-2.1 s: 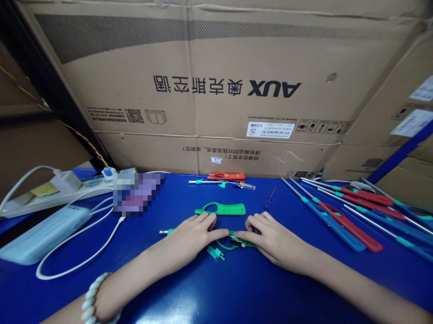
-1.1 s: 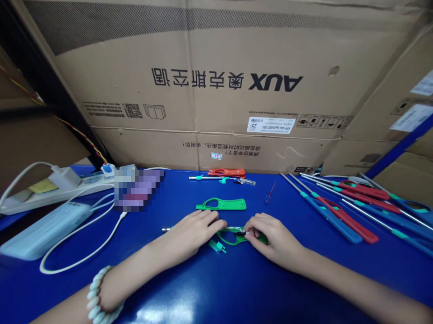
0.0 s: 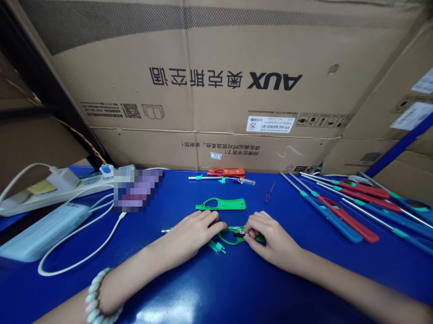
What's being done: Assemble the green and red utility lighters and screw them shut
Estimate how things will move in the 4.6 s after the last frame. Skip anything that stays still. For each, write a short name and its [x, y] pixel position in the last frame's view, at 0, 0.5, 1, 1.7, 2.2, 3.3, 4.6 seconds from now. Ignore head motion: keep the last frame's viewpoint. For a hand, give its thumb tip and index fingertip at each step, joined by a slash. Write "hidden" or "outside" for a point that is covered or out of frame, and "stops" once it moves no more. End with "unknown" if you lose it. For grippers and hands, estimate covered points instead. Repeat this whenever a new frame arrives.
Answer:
teal plastic trigger: [216, 246] [216, 246] [216, 246] [216, 246] [216, 246] [221, 250] [231, 234]
left hand: [208, 230]/[226, 229] [212, 230]/[228, 228] [212, 231]/[227, 231] [212, 229]/[228, 228] [212, 230]/[227, 231] [223, 258]/[226, 250] [231, 231]/[228, 233]

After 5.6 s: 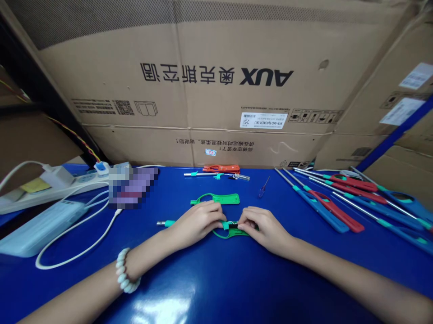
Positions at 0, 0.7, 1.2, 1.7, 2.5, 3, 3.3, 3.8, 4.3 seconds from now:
left hand: [226, 223]/[227, 224] [226, 223]/[230, 224] [225, 223]/[228, 223] [224, 220]/[231, 222] [224, 218]/[230, 222] [224, 218]/[226, 227] [224, 219]/[226, 229] [222, 222]/[222, 230] [224, 242]/[226, 236]
right hand: [237, 223]/[242, 230] [237, 225]/[241, 231] [237, 225]/[241, 230] [238, 225]/[241, 230] [237, 225]/[241, 230] [237, 226]/[244, 234] [238, 226]/[243, 234] [242, 232]/[243, 239] [247, 243]/[242, 240]

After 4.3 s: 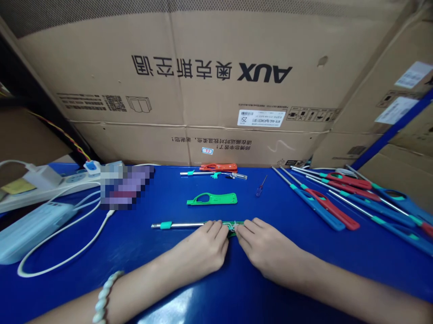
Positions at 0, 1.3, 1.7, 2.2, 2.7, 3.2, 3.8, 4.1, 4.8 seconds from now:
green lighter body with metal tube: [231, 228] [222, 225] [222, 225] [228, 225] [228, 225] [228, 225] [228, 225] [228, 225] [226, 229]
green lighter cover shell: [215, 199] [215, 199] [215, 199] [222, 200] [225, 203] [227, 203] [227, 203] [230, 207] [232, 221]
left hand: [221, 242]/[224, 236] [208, 218]/[215, 224] [206, 217]/[214, 226] [206, 203]/[214, 198] [207, 206]/[213, 207] [207, 201]/[213, 196] [210, 205]/[211, 210] [213, 209]/[214, 215] [214, 220]/[223, 210]
right hand: [246, 243]/[240, 240] [238, 230]/[229, 224] [237, 231]/[227, 226] [243, 207]/[235, 204] [245, 206]/[243, 210] [249, 205]/[242, 204] [247, 204]/[244, 208] [242, 213]/[236, 201] [246, 230]/[248, 219]

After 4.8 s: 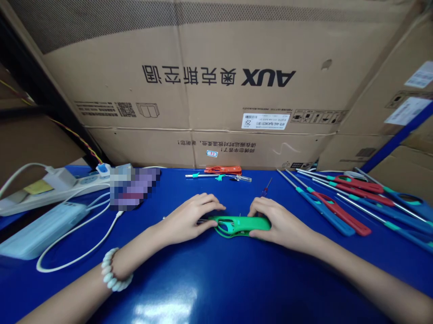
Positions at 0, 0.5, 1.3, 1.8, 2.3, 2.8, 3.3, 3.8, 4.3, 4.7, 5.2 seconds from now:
green lighter body with metal tube: [231, 231] [231, 231] [230, 232] [231, 235] [228, 223] [227, 218] [228, 221] [231, 226] [230, 230] [227, 221] [227, 216]
green lighter cover shell: [237, 223] [238, 226] [236, 229] [237, 232] [234, 220] [232, 215] [235, 219] [236, 225] [235, 230] [234, 220] [234, 214]
left hand: [218, 222]/[228, 212] [215, 222]/[220, 223] [213, 221]/[218, 221] [216, 224]/[219, 225] [216, 224]/[220, 223] [215, 214]/[214, 217] [224, 219]/[223, 219] [226, 224]/[225, 223] [223, 224]/[221, 229] [219, 217]/[216, 221] [222, 217]/[221, 215]
right hand: [251, 233]/[253, 222] [248, 240]/[251, 225] [246, 234]/[249, 230] [248, 239]/[249, 232] [250, 225]/[249, 222] [247, 220]/[244, 221] [244, 226]/[247, 226] [243, 231]/[245, 233] [235, 235]/[243, 236] [241, 228]/[247, 226] [243, 220]/[249, 220]

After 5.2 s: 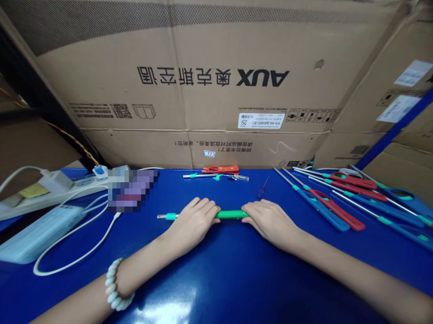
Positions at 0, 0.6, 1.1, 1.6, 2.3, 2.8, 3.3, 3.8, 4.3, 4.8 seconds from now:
green lighter body with metal tube: [225, 215] [231, 226] [237, 198] [233, 203] [228, 225] [229, 229] [229, 227] [230, 227] [228, 229] [229, 225]
green lighter cover shell: [231, 213] [235, 225] [245, 200] [242, 202] [235, 226] [235, 229] [235, 229] [234, 227] [237, 231] [234, 225]
left hand: [220, 216]/[219, 214] [231, 228]/[232, 220] [203, 192]/[204, 180] [204, 205]/[197, 210] [223, 225]/[216, 227] [225, 227]/[217, 232] [225, 223]/[217, 225] [228, 228]/[228, 222] [222, 235]/[224, 230] [226, 233]/[230, 230]
right hand: [240, 218]/[247, 218] [240, 227]/[243, 229] [255, 208]/[257, 209] [260, 201]/[253, 203] [245, 233]/[244, 229] [247, 232]/[247, 233] [244, 240]/[242, 237] [237, 234]/[230, 220] [244, 210]/[238, 211] [244, 215]/[241, 218]

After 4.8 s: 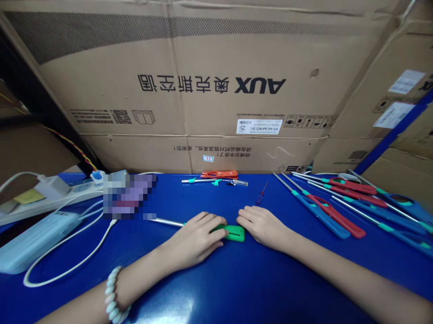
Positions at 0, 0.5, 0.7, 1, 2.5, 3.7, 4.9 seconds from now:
green lighter cover shell: [232, 232] [230, 228] [230, 229] [230, 228] [229, 226] [233, 234] [226, 224]
small purple-red screwdriver: [261, 194] [261, 194] [261, 194] [261, 194] [261, 194] [261, 194] [259, 205]
left hand: [223, 241]/[228, 237] [221, 233]/[224, 233] [220, 232]/[224, 234] [221, 233]/[223, 234] [221, 232]/[223, 232] [224, 240]/[226, 240] [217, 230]/[234, 223]
right hand: [243, 222]/[239, 224] [237, 220]/[238, 227] [235, 222]/[237, 230] [236, 218]/[237, 224] [241, 221]/[238, 227] [230, 232]/[244, 235] [264, 206]/[260, 204]

